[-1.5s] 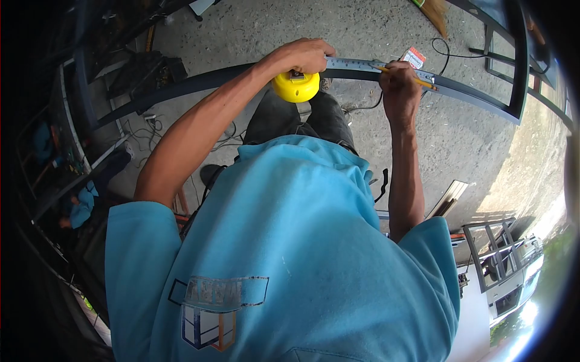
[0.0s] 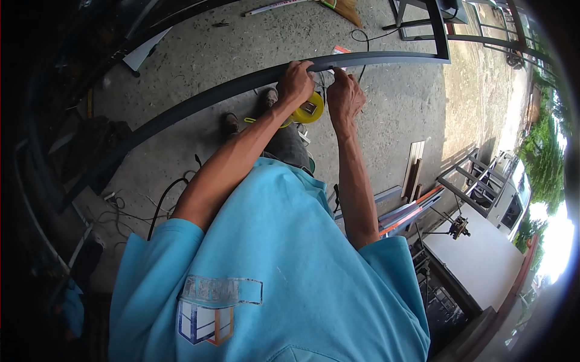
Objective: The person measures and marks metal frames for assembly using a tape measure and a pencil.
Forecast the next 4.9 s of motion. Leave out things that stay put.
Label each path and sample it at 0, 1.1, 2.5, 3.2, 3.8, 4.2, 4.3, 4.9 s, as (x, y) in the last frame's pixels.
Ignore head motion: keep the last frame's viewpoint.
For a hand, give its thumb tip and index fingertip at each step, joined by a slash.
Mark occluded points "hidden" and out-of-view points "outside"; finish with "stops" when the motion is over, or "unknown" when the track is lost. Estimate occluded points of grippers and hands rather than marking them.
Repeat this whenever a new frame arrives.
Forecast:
yellow tape measure: (308, 108) hidden (307, 105) (307, 105) (252, 107) (222, 67) (210, 44) (327, 103)
yellow pencil: hidden hidden hidden hidden (375, 102) (375, 94) (386, 90) (388, 62)
right hand: (344, 79)/(341, 68) (340, 76)/(337, 64) (341, 81)/(336, 69) (345, 73)/(346, 67) (363, 99)/(358, 101) (361, 87)/(356, 83) (371, 81)/(366, 76) (375, 66)/(368, 64)

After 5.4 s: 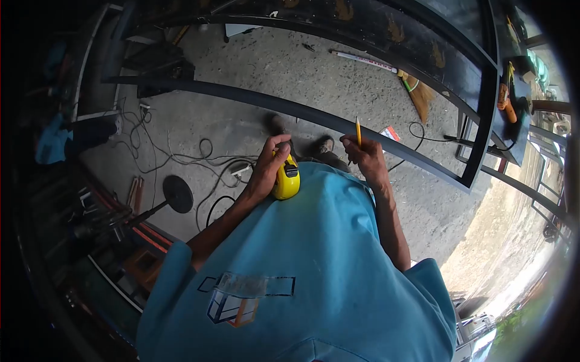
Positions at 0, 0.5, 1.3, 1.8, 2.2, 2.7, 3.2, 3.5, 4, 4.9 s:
yellow tape measure: (286, 179) (281, 148) outside stops
yellow pencil: (359, 134) (325, 118) (346, 169) (337, 201) (299, 134) (323, 141) (325, 139) (323, 139) hidden hidden
small gray metal bracket: outside outside outside outside (297, 107) (317, 128) (316, 125) (323, 126) (324, 133) (323, 134)
left hand: (285, 145)/(288, 137) (287, 107)/(290, 108) outside outside (289, 97)/(301, 94) (321, 128)/(307, 112) (313, 128)/(311, 118) (315, 111)/(318, 107) (308, 132)/(316, 108) (314, 127)/(316, 113)
right hand: (346, 143)/(344, 141) (316, 132)/(318, 123) (361, 172)/(352, 156) (338, 193)/(339, 197) (288, 126)/(301, 123) (313, 132)/(322, 133) (314, 128)/(321, 133) (316, 127)/(322, 130) (314, 134)/(322, 138) (309, 134)/(325, 135)

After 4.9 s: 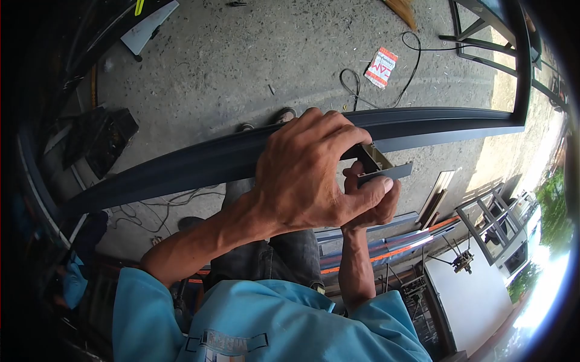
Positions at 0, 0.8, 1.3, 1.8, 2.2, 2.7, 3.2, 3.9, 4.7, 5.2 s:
yellow pencil: hidden hidden (395, 209) (400, 203) (398, 196) (396, 193) (368, 219) (389, 226) (412, 234) (483, 114)
small gray metal bracket: (381, 167) (378, 168) (379, 169) (386, 165) (388, 165) (389, 166) (399, 167) (164, 73) hidden hidden
left hand: (374, 183)/(360, 143) (368, 181)/(356, 142) (367, 185)/(356, 144) (366, 185)/(359, 143) (369, 187)/(359, 145) (370, 188)/(359, 146) (368, 168)/(355, 143) (175, 51)/(179, 59) unknown
right hand: (347, 166)/(383, 165) (345, 163)/(380, 163) (410, 201)/(396, 181) (395, 192)/(392, 184) (390, 186)/(392, 183) (385, 182)/(392, 178) (353, 219)/(354, 218) (355, 202)/(352, 199) (408, 225)/(407, 213) (497, 133)/(453, 116)

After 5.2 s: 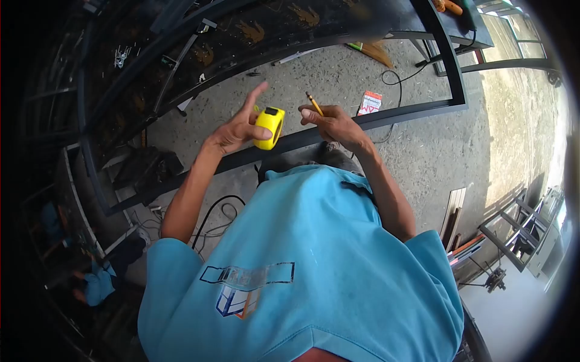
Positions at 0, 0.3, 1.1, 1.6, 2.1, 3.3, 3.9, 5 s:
yellow tape measure: (268, 128) (327, 196) (246, 181) (253, 180) (253, 179) (252, 177) (252, 176) (282, 180)
yellow pencil: (316, 107) (357, 139) (474, 100) (475, 100) (475, 100) (474, 101) (475, 99) (479, 86)
left hand: (268, 135)/(267, 91) (336, 176)/(330, 158) (258, 155)/(250, 158) (257, 154)/(251, 159) (258, 154)/(252, 158) (258, 155)/(252, 159) (254, 158)/(251, 161) (299, 159)/(292, 158)
right hand: (312, 110)/(312, 114) (357, 165)/(351, 155) (467, 95)/(465, 95) (466, 97)/(463, 95) (466, 97)/(463, 96) (466, 101)/(464, 99) (467, 104)/(465, 96) (475, 93)/(471, 84)

